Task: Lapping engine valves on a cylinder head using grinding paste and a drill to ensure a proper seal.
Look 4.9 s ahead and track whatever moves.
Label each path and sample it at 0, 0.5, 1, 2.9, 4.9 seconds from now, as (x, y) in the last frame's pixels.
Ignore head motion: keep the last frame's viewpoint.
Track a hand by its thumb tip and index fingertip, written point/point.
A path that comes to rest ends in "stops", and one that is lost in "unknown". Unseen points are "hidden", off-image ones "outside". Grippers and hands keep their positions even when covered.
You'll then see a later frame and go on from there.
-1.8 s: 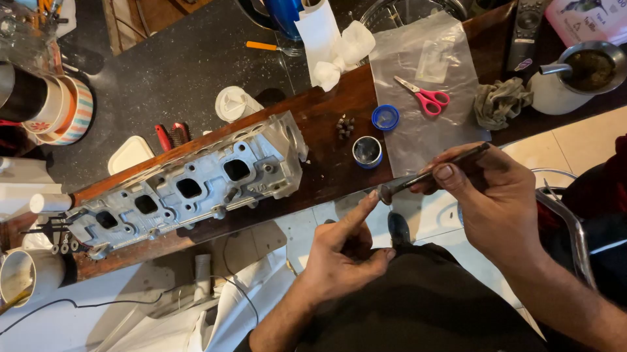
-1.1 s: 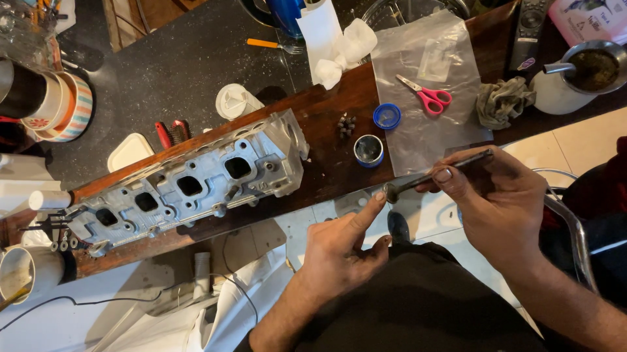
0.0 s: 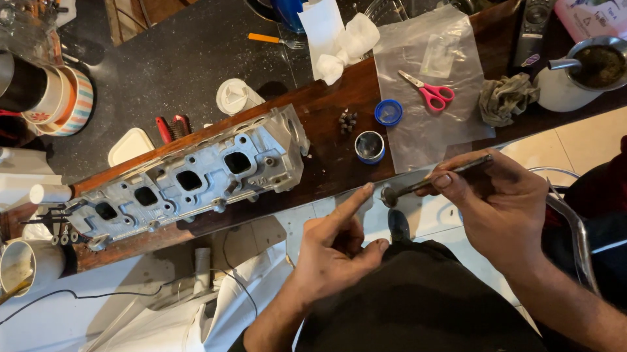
steel engine valve: (434, 179) (435, 176) (435, 174) (288, 227) (21, 301)
left hand: (378, 243)/(379, 199) (386, 257)/(382, 200) (385, 250)/(388, 202) outside outside
right hand: (441, 182)/(445, 168) (440, 178)/(442, 168) (439, 169)/(442, 167) (273, 212)/(284, 213) (24, 293)/(23, 292)

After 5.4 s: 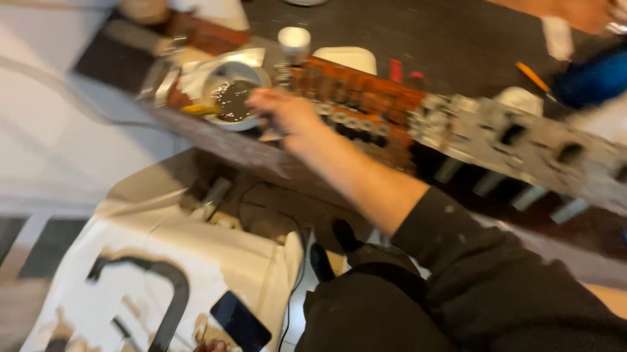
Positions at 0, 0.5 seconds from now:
steel engine valve: (265, 115) (438, 156)
right hand: (251, 99)/(254, 93) (456, 185)/(438, 167)

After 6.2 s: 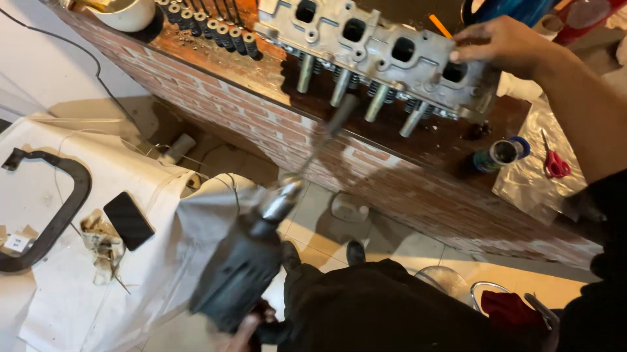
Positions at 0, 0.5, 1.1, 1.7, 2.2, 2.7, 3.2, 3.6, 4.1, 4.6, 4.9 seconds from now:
black corded electric drill: (243, 266) (302, 257) (308, 258) (333, 265) (338, 265) (332, 266) (331, 268) (330, 269) (330, 266) stops
left hand: (262, 314)/(246, 291) (309, 304)/(286, 280) (320, 305)/(293, 282) (347, 308)/(323, 291) (355, 305)/(324, 285) (308, 304)/(313, 288) (350, 310)/(315, 291) (349, 310)/(314, 291) (350, 308)/(316, 290) stops
right hand: (458, 61)/(458, 44) (451, 65)/(451, 55) (449, 69)/(448, 59) (449, 69)/(449, 56) (447, 69)/(449, 53) (439, 72)/(447, 58) (443, 70)/(449, 54) (442, 70)/(447, 58) (439, 68)/(445, 59) (436, 66)/(441, 52) (436, 67)/(440, 51)

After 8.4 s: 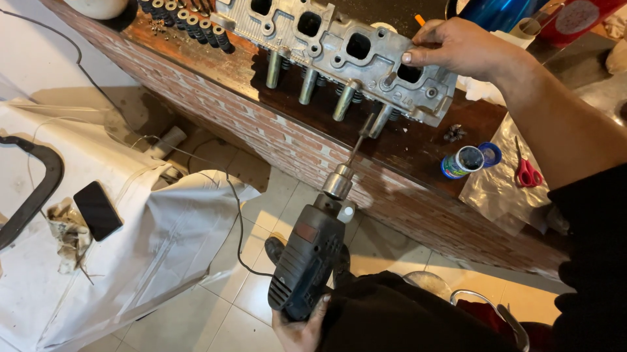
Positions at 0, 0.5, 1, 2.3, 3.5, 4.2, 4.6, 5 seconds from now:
right hand: (409, 60)/(418, 46) (411, 59)/(420, 48) (407, 64)/(417, 55) (408, 65)/(417, 56) (408, 66)/(418, 56) (411, 65)/(420, 55) (411, 65)/(420, 52) (408, 67)/(418, 60)

